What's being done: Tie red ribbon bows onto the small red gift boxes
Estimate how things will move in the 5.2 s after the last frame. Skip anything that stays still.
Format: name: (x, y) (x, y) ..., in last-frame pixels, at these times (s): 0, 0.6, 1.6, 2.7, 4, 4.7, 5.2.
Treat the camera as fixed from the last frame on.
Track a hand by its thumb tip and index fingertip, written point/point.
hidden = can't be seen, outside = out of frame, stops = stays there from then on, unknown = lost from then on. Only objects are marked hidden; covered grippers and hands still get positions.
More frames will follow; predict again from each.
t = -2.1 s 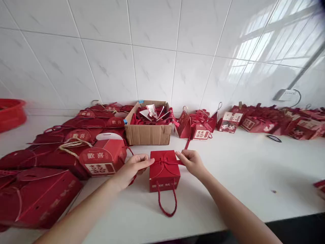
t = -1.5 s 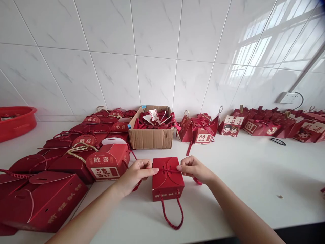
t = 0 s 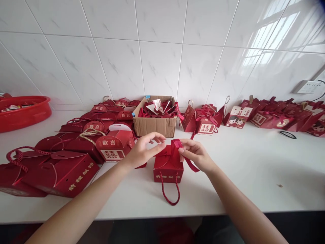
square red gift box with rope handle: (169, 167) (169, 167) (169, 167) (170, 172) (171, 170) (167, 169) (164, 175)
red satin bow ribbon: (174, 148) (175, 151) (169, 151) (173, 150) (169, 152) (167, 149) (168, 156)
left hand: (166, 143)/(166, 142) (176, 145)/(175, 145) (157, 152)/(153, 154) (170, 147)/(167, 150) (164, 152)/(169, 155) (165, 156)/(164, 155) (163, 157)/(164, 158)
right hand: (180, 149)/(173, 143) (174, 151)/(172, 152) (172, 151)/(171, 154) (173, 150)/(171, 160) (171, 154)/(170, 159) (167, 153)/(164, 156) (173, 158)/(172, 161)

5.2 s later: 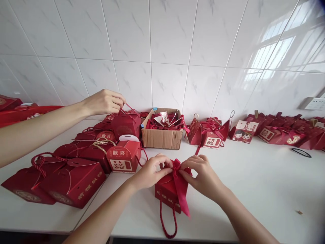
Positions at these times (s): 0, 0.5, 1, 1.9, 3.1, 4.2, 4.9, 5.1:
red satin bow ribbon: (176, 169) (175, 176) (174, 178) (176, 180) (175, 175) (177, 174) stops
left hand: (172, 170)/(172, 171) (173, 169)/(176, 171) (170, 170)/(173, 165) (174, 172)/(175, 170) (174, 169)/(175, 166) (179, 170)/(178, 170) (180, 171)/(178, 174) (179, 172)/(177, 176)
right hand: (181, 172)/(180, 175) (179, 168)/(176, 160) (184, 172)/(171, 176) (186, 173)/(172, 181) (187, 168)/(183, 164) (183, 170)/(181, 163) (183, 161)/(187, 170) (185, 159)/(189, 168)

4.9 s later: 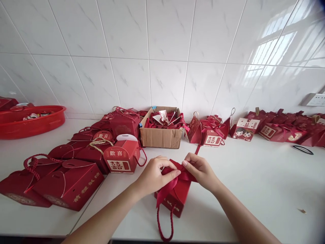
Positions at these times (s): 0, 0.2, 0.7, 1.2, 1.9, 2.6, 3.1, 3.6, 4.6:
red satin bow ribbon: (178, 174) (178, 173) (178, 171) (172, 172) (170, 177) (178, 176) stops
left hand: (179, 171)/(178, 174) (178, 171)/(177, 176) (177, 171)/(176, 162) (172, 162)/(176, 157) (173, 165)/(173, 161) (174, 174)/(171, 167) (178, 176)/(171, 170) (178, 176)/(170, 172) (177, 177)/(171, 166)
right hand: (182, 160)/(186, 169) (185, 158)/(188, 167) (186, 156)/(190, 165) (177, 167)/(175, 167) (176, 178)/(178, 179) (158, 209)/(156, 191) (172, 207)/(165, 205) (174, 219)/(166, 221) (185, 171)/(182, 172)

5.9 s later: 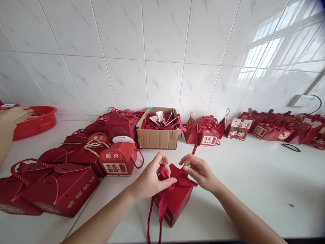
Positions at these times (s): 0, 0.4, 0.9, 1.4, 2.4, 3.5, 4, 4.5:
square red gift box with rope handle: (173, 197) (172, 195) (174, 197) (173, 192) (170, 193) (171, 191) (172, 192) (169, 191)
red satin bow ribbon: (176, 180) (176, 177) (178, 181) (173, 175) (167, 178) (177, 177) (176, 179) (171, 178)
left hand: (175, 179)/(167, 167) (175, 172)/(163, 165) (177, 180)/(168, 167) (170, 167)/(170, 157) (167, 165)/(163, 156) (175, 176)/(175, 180) (176, 179)/(172, 182) (167, 158)/(169, 162)
right hand: (185, 167)/(185, 171) (185, 166)/(185, 172) (186, 167)/(186, 172) (178, 175)/(173, 159) (174, 180)/(176, 182) (187, 167)/(187, 170) (185, 165)/(187, 170) (198, 196)/(178, 154)

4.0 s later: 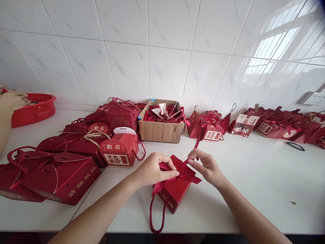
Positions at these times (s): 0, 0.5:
left hand: (179, 172)/(175, 175) (171, 151)/(172, 156)
right hand: (189, 159)/(190, 164) (202, 191)/(181, 148)

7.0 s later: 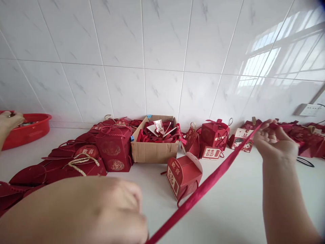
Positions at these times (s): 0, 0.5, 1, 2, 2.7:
long red satin ribbon: (211, 180) (210, 177) (209, 173) (185, 166) (185, 174)

